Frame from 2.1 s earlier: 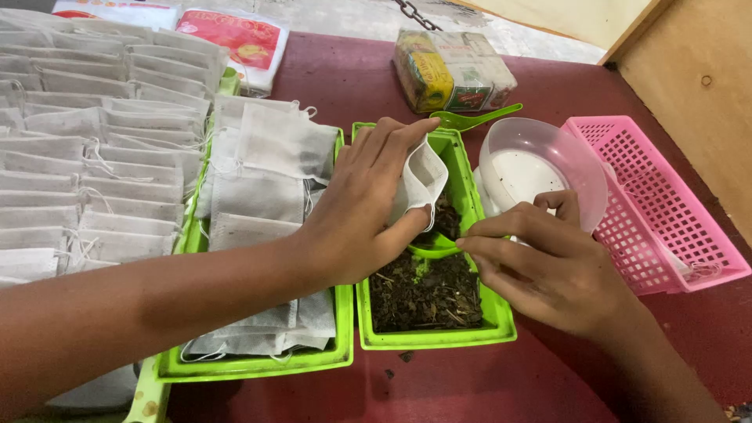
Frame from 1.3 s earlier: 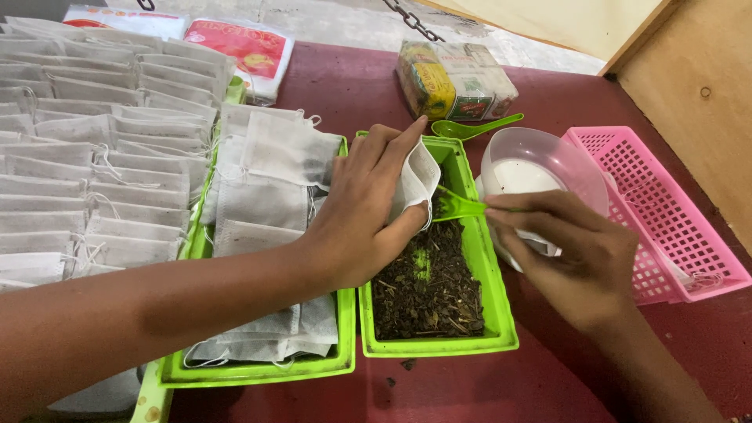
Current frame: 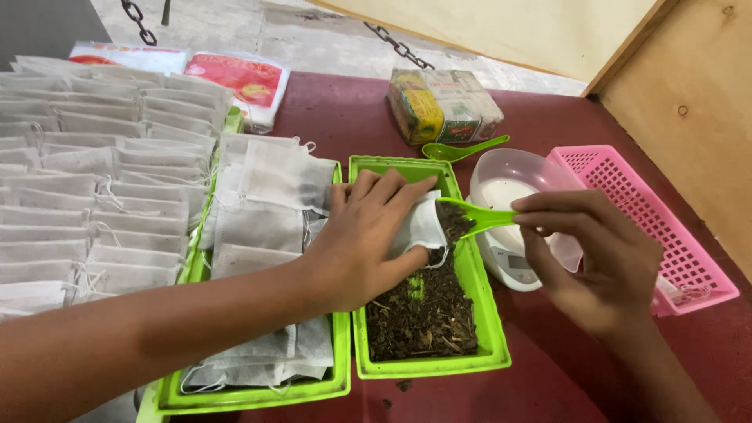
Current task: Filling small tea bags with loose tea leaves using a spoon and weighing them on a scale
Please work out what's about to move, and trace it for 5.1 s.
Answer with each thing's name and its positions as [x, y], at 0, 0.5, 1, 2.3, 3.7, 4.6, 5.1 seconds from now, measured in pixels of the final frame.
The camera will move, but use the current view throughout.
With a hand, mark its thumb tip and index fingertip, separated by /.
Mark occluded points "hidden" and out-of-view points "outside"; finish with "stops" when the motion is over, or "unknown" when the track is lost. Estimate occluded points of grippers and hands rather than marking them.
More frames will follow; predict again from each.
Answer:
green plastic spoon: [479, 217] [449, 232] [472, 220] [438, 280] stops
white drawstring tea bag: [421, 226] [420, 238] [417, 229] [447, 254] [468, 244] [466, 229] [488, 230]
left hand: [427, 252]/[436, 184] [429, 272]/[445, 199] [430, 259]/[443, 198] [449, 266]/[472, 200] [451, 264]/[441, 258] [446, 269]/[443, 258] [475, 244]/[473, 233]
right hand: [520, 226]/[519, 225] [507, 277]/[499, 253] [511, 236]/[538, 265] [451, 284]/[452, 244] [467, 257]/[471, 244] [452, 264]/[458, 241] [476, 248]/[490, 246]

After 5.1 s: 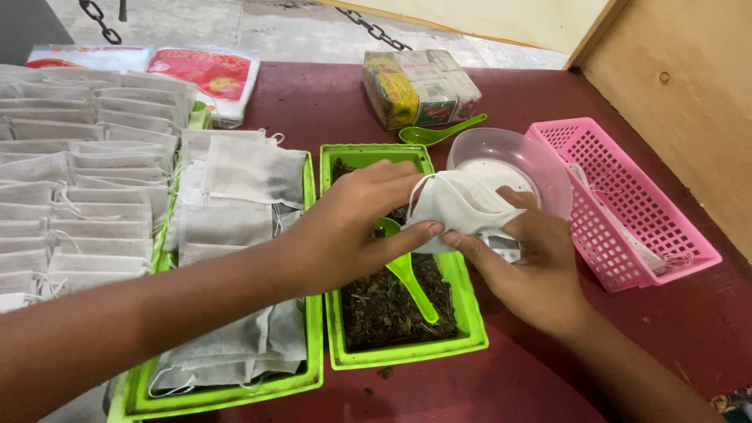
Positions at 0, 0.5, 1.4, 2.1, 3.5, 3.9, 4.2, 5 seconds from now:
white drawstring tea bag: [458, 211] [531, 154] [500, 184] stops
left hand: [440, 227]/[438, 216] [515, 148]/[504, 154] [499, 132]/[497, 122] [496, 137]/[494, 137] [496, 141]/[495, 128] [494, 141]/[495, 131] [495, 140]/[495, 128] [497, 140]/[489, 146]
right hand: [450, 232]/[464, 229] [533, 158]/[530, 159] [549, 153]/[551, 136] [531, 167]/[532, 162] stops

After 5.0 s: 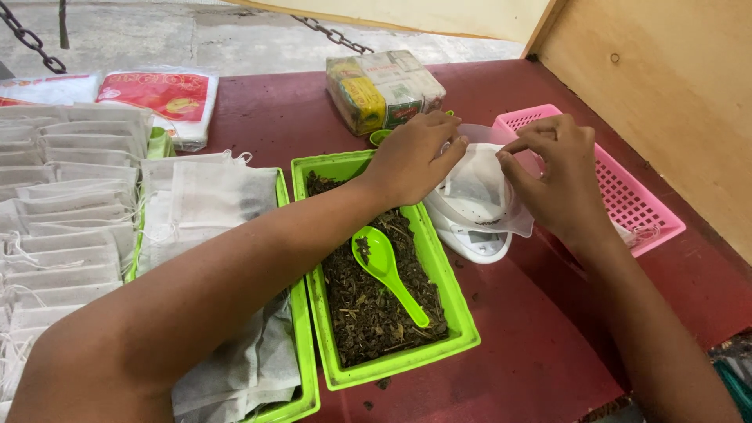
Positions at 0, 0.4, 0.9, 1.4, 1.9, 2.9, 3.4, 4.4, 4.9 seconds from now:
white drawstring tea bag: [474, 181] [474, 181] [474, 188] [480, 167] [455, 133] [217, 265] [215, 274] stops
left hand: [467, 138]/[460, 143] [467, 139]/[456, 153] [465, 141]/[453, 171] [505, 168]/[494, 117] [444, 142]/[479, 46] [209, 264]/[231, 246] [266, 275]/[254, 233] [559, 184]/[555, 167] [578, 165]/[557, 130]
right hand: [504, 158]/[506, 155] [504, 161]/[503, 156] [495, 171]/[505, 171] [506, 158]/[499, 150] [485, 176]/[527, 142] [295, 306]/[257, 261] [298, 292]/[284, 235] [602, 199]/[603, 207] [633, 139]/[607, 144]

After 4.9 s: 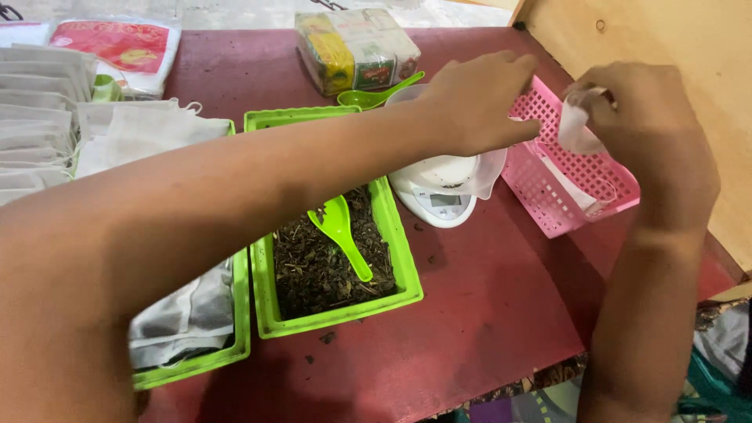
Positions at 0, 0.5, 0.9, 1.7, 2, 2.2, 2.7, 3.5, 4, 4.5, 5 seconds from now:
white drawstring tea bag: [580, 125] [432, 143] [340, 156] [342, 189] [343, 179] [337, 182] [328, 192] [336, 184] [328, 177] [326, 182] [339, 173]
left hand: [537, 126]/[520, 90] [414, 166]/[410, 156] [317, 159]/[295, 188] [351, 216]/[333, 209] [333, 182]/[295, 207] [363, 211]/[338, 137] [344, 187]/[343, 131] [346, 219]/[342, 118] [336, 210]/[324, 140] [322, 182]/[317, 171] [330, 167]/[341, 139]
right hand: [597, 102]/[572, 108] [445, 98]/[437, 93] [362, 132]/[349, 98] [346, 198]/[351, 188] [367, 174]/[368, 164] [371, 175]/[366, 170] [373, 183]/[370, 175] [363, 190]/[354, 191] [365, 176]/[363, 169] [384, 176]/[380, 172] [386, 169]/[369, 164]

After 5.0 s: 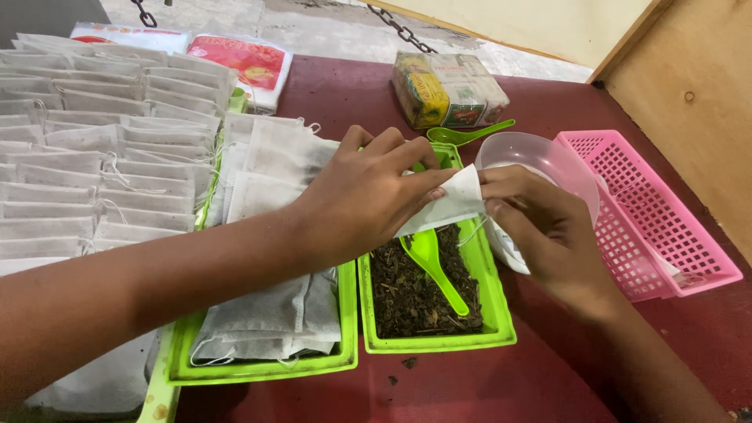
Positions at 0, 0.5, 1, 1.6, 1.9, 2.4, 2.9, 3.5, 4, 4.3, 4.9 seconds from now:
green plastic spoon: [431, 266] [431, 266] [431, 266] [431, 259] [434, 262] [463, 174] [460, 200] [437, 254] [490, 200] [496, 200] [516, 193]
white drawstring tea bag: [447, 202] [458, 216] [426, 191] [427, 192] [428, 195] [430, 191] [429, 195] [431, 194] [427, 193] [424, 198] [424, 208]
left hand: [444, 196]/[455, 173] [459, 252]/[477, 164] [425, 224]/[432, 154] [426, 225]/[430, 155] [428, 231]/[431, 156] [429, 222]/[437, 139] [428, 230]/[429, 150] [426, 226]/[438, 143] [425, 223]/[435, 146] [425, 228]/[432, 157] [422, 238]/[423, 181]
right hand: [491, 206]/[475, 199] [466, 230]/[467, 211] [440, 300]/[433, 254] [463, 279]/[460, 278] [451, 287]/[441, 266] [500, 186]/[501, 185] [481, 206]/[470, 196] [466, 226]/[459, 232] [529, 165]/[510, 174] [549, 159]/[533, 173] [583, 152]/[564, 170]

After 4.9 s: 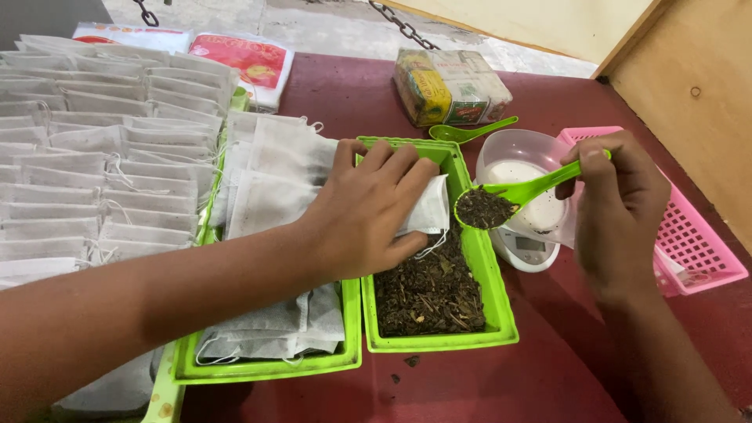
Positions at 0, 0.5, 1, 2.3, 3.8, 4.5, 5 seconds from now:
green plastic spoon: [519, 193] [489, 192] [458, 214] [436, 257] stops
white drawstring tea bag: [427, 208] [424, 210] [428, 212] [458, 203] [464, 178] [479, 167] [479, 174]
left hand: [425, 238]/[426, 180] [435, 239]/[422, 181] [426, 235]/[435, 194] [476, 196]/[474, 142] [450, 208]/[453, 184] [455, 216]/[452, 211] [452, 212]/[454, 210]
right hand: [588, 150]/[568, 170] [527, 181]/[530, 174] [470, 229]/[485, 229] [462, 242]/[473, 176] [470, 215]/[466, 178] [469, 217]/[476, 194] [472, 212]/[475, 182]

